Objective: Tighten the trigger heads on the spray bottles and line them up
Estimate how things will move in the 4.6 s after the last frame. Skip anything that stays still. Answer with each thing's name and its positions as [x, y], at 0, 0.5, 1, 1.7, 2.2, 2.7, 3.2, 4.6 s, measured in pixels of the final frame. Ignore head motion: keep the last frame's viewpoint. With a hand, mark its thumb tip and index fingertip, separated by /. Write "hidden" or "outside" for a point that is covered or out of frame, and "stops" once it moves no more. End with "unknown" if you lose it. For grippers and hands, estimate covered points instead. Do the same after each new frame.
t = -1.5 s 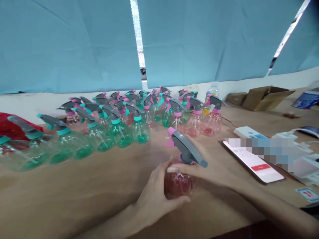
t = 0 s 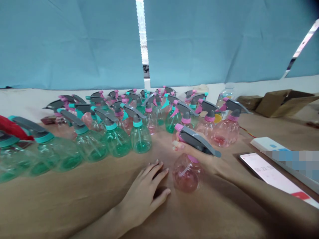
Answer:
right hand: [176, 146]/[179, 148] [174, 147]/[170, 138] unknown

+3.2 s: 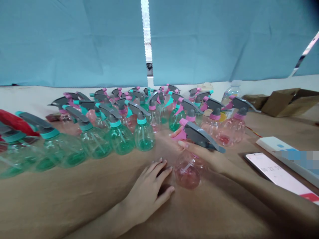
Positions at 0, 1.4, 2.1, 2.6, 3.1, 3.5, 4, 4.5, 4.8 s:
right hand: [180, 145]/[183, 143] [181, 148]/[181, 143] [181, 147]/[187, 150] [185, 144]/[186, 144] [193, 147]/[202, 151] [193, 148]/[195, 147] [182, 147]/[188, 151] unknown

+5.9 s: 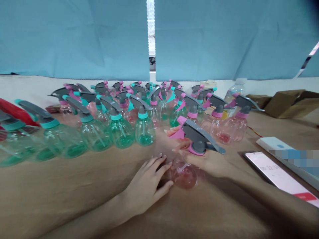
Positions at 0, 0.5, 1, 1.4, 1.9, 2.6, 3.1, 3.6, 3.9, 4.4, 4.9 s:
left hand: [171, 183]/[171, 166] [170, 181]/[171, 168] [169, 181]/[171, 168] [169, 181]/[171, 168] [169, 181]/[171, 168] [169, 181]/[171, 168] [169, 181]/[171, 167] [169, 181]/[171, 168] [169, 182]/[171, 168] [169, 181]/[171, 167] [163, 185]/[165, 168]
right hand: [182, 152]/[181, 156] [188, 155]/[186, 151] [184, 153]/[176, 150] [182, 153]/[180, 149] [183, 154]/[184, 158] [184, 155]/[183, 156] [186, 155]/[185, 158] [183, 154]/[173, 147] [182, 153]/[173, 147] [176, 154]/[182, 150] [191, 179]/[200, 151]

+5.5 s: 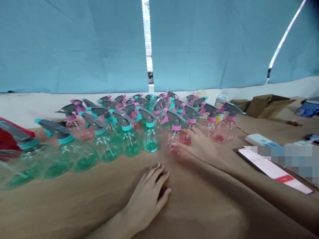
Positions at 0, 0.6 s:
right hand: [177, 142]/[181, 132] [173, 137]/[178, 126]

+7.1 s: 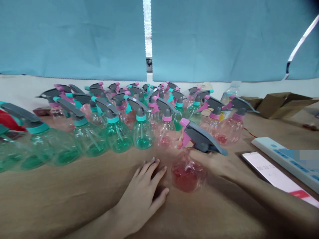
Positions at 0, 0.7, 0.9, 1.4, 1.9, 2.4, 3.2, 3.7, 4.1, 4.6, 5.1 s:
right hand: [191, 150]/[194, 153] [180, 146]/[178, 144] [178, 145]/[179, 145] [178, 145]/[183, 146] [178, 144]/[183, 149] [175, 151]/[178, 155] [185, 152]/[187, 148] [181, 150]/[176, 147] [180, 149]/[176, 148] unknown

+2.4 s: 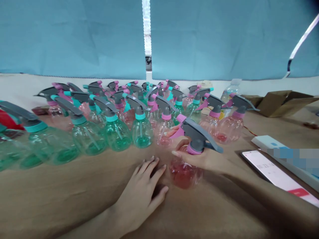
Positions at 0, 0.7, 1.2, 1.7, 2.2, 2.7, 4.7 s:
right hand: [175, 149]/[178, 154] [184, 151]/[186, 146] [180, 148]/[175, 146] [179, 147]/[175, 146] unknown

